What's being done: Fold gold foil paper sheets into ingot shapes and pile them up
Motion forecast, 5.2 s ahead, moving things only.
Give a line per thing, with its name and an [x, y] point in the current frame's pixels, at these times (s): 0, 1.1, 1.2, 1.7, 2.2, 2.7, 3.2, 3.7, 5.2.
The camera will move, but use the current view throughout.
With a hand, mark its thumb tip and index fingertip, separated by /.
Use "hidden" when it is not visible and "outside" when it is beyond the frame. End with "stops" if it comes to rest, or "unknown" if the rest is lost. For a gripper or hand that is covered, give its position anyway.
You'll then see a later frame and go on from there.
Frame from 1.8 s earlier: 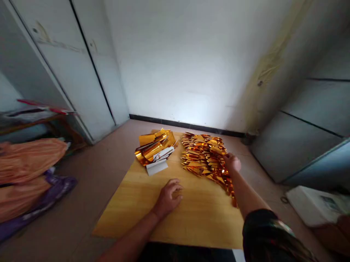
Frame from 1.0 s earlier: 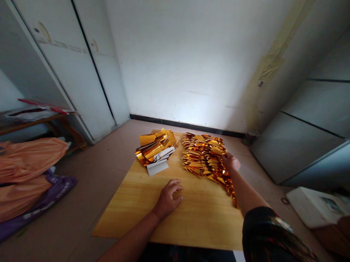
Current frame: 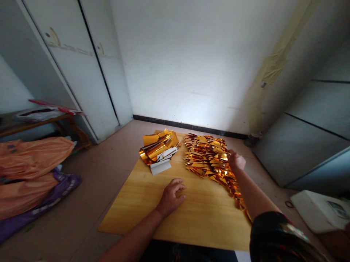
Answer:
folded gold foil ingot: [224, 154] [219, 152] [220, 154] [193, 176] [189, 186] [188, 190] [188, 193] stops
left hand: [182, 196]/[185, 190] [175, 187]/[178, 184] [175, 187]/[178, 184] [180, 174]/[187, 177] [185, 183]/[186, 182] [186, 185]/[185, 185] [185, 193]/[185, 191] [185, 193]/[183, 195] [186, 192]/[182, 202]
right hand: [228, 154]/[227, 152] [224, 158]/[224, 154] [226, 156]/[225, 154] [201, 186]/[195, 185] [196, 191]/[190, 190] [192, 188]/[195, 184] [192, 186]/[194, 188] [195, 189]/[195, 188] [192, 198]/[189, 202]

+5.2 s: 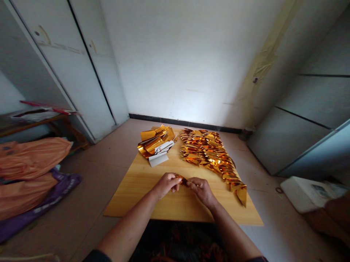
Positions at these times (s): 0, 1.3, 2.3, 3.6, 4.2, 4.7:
left hand: [182, 179]/[179, 188] [183, 184]/[185, 175] [183, 186]/[184, 173] [183, 180]/[178, 166] stops
right hand: [187, 183]/[185, 188] [185, 182]/[184, 187] [187, 180]/[187, 187] [186, 176]/[186, 182] [186, 175]/[184, 172] [188, 176]/[186, 171]

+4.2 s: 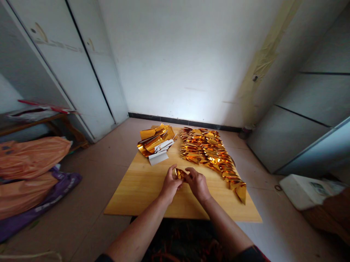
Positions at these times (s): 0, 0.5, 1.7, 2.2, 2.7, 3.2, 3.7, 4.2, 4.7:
folded gold foil ingot: [180, 173] [182, 174] [182, 172] [217, 153] [211, 139] [209, 136] [210, 136] hidden hidden
left hand: [185, 179]/[177, 166] [183, 179]/[177, 164] [186, 174]/[175, 162] [178, 176]/[169, 163] [178, 180]/[173, 168] [179, 181]/[175, 170] [178, 181]/[175, 170] [168, 171]/[168, 168] [152, 148]/[154, 148]
right hand: [186, 174]/[184, 171] [188, 174]/[186, 170] [191, 176]/[194, 176] [220, 155]/[220, 154] [210, 143]/[209, 142] [206, 141]/[205, 140] [205, 140]/[205, 140] [186, 167]/[186, 171] [185, 180]/[183, 183]

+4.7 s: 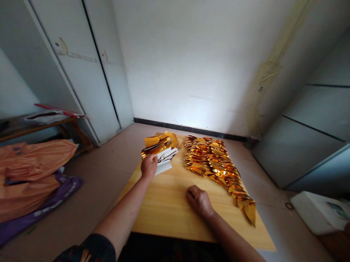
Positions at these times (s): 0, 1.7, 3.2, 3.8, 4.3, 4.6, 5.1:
gold foil sheet with white back: [153, 151] [183, 203] [185, 189] stops
left hand: [155, 156]/[158, 157] [174, 193]/[181, 180] [176, 195]/[179, 187] [179, 200]/[184, 190] stops
right hand: [189, 193]/[186, 196] [194, 205]/[190, 191] [196, 192]/[196, 195] [197, 191]/[198, 195] [197, 190]/[198, 193] [195, 189]/[198, 192] [196, 193]/[198, 195]

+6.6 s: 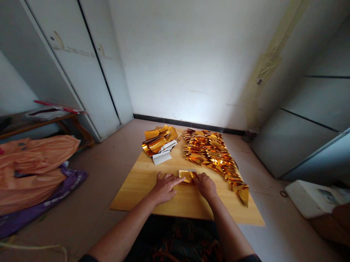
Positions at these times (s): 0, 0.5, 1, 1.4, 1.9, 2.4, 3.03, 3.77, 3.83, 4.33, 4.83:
left hand: [173, 190]/[184, 178] [180, 183]/[178, 172] [179, 180]/[178, 168] [178, 184]/[180, 172] [178, 183]/[182, 178] [183, 180]/[183, 177] [183, 183]/[181, 177] stops
right hand: [195, 177]/[197, 181] [195, 181]/[194, 183] [198, 180]/[198, 174] [196, 177]/[197, 174] [196, 178]/[195, 177] [196, 177]/[196, 177] [196, 176]/[196, 177] [196, 178]/[200, 168] [193, 180]/[198, 168] [203, 184]/[201, 178] [194, 180]/[198, 177]

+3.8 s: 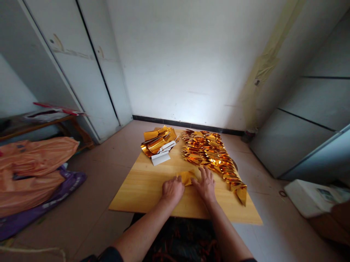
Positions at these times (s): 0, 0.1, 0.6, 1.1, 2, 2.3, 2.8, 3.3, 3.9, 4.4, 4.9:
left hand: [182, 183]/[180, 177] [182, 183]/[180, 177] [182, 183]/[180, 178] [182, 184]/[180, 177] [182, 183]/[180, 177] [181, 183]/[179, 177] [180, 184]/[180, 180] [177, 185]/[180, 179] [182, 186]/[183, 187] [179, 179]/[179, 183] [178, 175]/[178, 169]
right hand: [194, 178]/[199, 169] [191, 180]/[197, 168] [201, 184]/[200, 179] [193, 180]/[197, 178] [198, 183]/[199, 172] [205, 180]/[203, 172] [192, 185]/[188, 184] [191, 185]/[189, 182] [192, 185]/[188, 184] [191, 184]/[187, 182] [191, 174]/[192, 176]

